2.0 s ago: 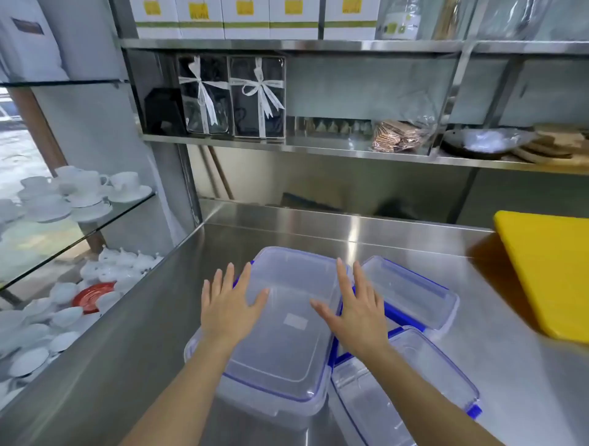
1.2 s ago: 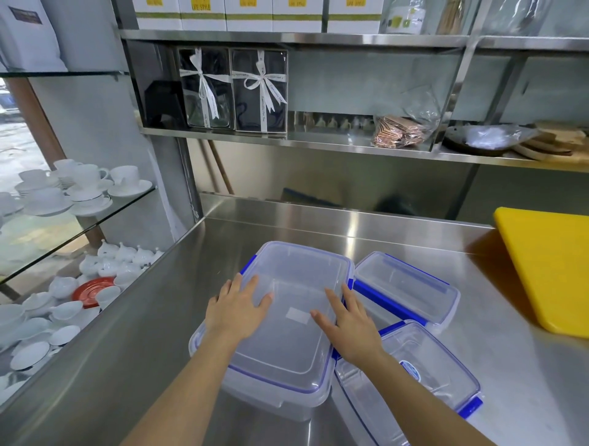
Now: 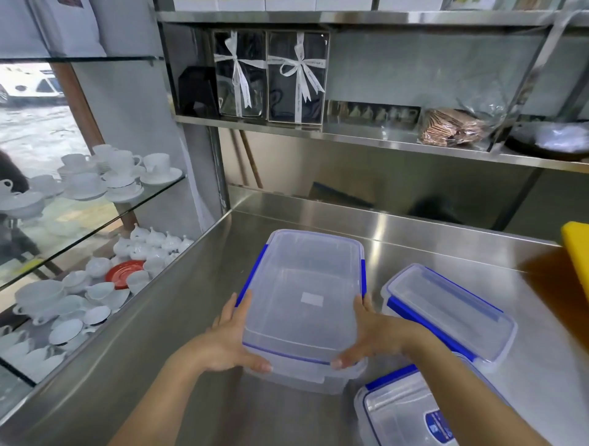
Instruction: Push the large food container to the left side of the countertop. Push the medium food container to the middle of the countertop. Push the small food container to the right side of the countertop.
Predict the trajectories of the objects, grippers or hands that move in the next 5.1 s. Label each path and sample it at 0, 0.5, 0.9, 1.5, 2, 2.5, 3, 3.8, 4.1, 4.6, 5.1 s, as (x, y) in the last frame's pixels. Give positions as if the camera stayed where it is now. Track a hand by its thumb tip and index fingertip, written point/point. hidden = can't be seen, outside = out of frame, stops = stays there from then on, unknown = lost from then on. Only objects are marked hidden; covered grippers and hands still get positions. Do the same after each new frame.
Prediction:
large clear food container with blue clips: (306, 302) (302, 259) (301, 238) stops
narrow clear food container with blue clips: (449, 315) (449, 315) (449, 315) (449, 315) (442, 309) (429, 296) (423, 290) (409, 244) (412, 252) stops
clear food container with blue label on lid: (428, 418) (428, 418) (428, 418) (428, 418) (428, 418) (428, 418) (428, 418) (428, 418) (428, 418) (410, 439) (412, 432)
left hand: (271, 368)/(249, 287) (277, 300)/(255, 250) (281, 272)/(258, 235) (300, 266)/(285, 239) (436, 322)/(421, 323) (437, 297)/(424, 295) (425, 327)/(408, 285) (401, 287)/(390, 248) (404, 287)/(395, 252) (434, 359)/(409, 355) (437, 375)/(408, 371)
right hand: (329, 361)/(336, 289) (325, 308)/(331, 248) (325, 273)/(332, 241) (370, 273)/(385, 253) (462, 305)/(483, 290) (449, 303)/(467, 307) (428, 340)/(435, 286) (411, 273)/(420, 255) (412, 279)/(426, 256) (450, 351)/(450, 340) (454, 377)/(458, 373)

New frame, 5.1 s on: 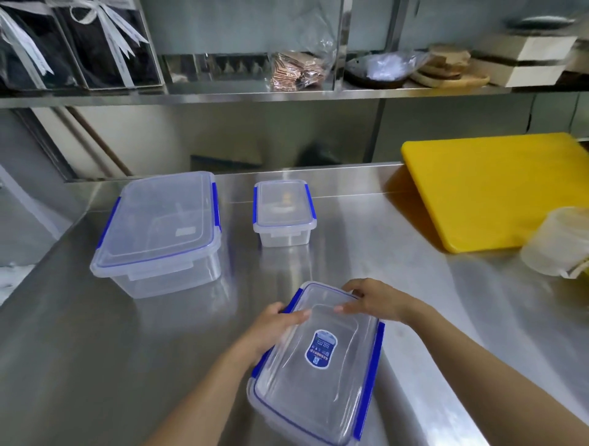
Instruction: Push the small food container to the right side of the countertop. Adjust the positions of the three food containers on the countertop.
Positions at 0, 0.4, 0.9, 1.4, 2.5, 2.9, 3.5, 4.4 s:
narrow clear food container with blue clips: (283, 210) (283, 210) (283, 210) (283, 210) (283, 210) (283, 210) (286, 203) (296, 204)
clear food container with blue label on lid: (319, 360) (333, 323) (351, 305) (361, 247) (367, 199) (341, 189) (394, 200) (394, 200)
left hand: (316, 310)/(299, 315) (315, 299)/(291, 292) (350, 366)/(325, 274) (367, 274)/(344, 229) (376, 214)/(359, 194) (341, 199)/(325, 181) (278, 211)/(257, 214) (242, 181)/(224, 175)
right hand: (332, 305)/(338, 298) (335, 313)/(342, 262) (370, 340)/(365, 264) (376, 274)/(386, 225) (389, 207)/(394, 191) (356, 194)/(362, 176) (295, 230)/(305, 200) (277, 210)/(288, 188)

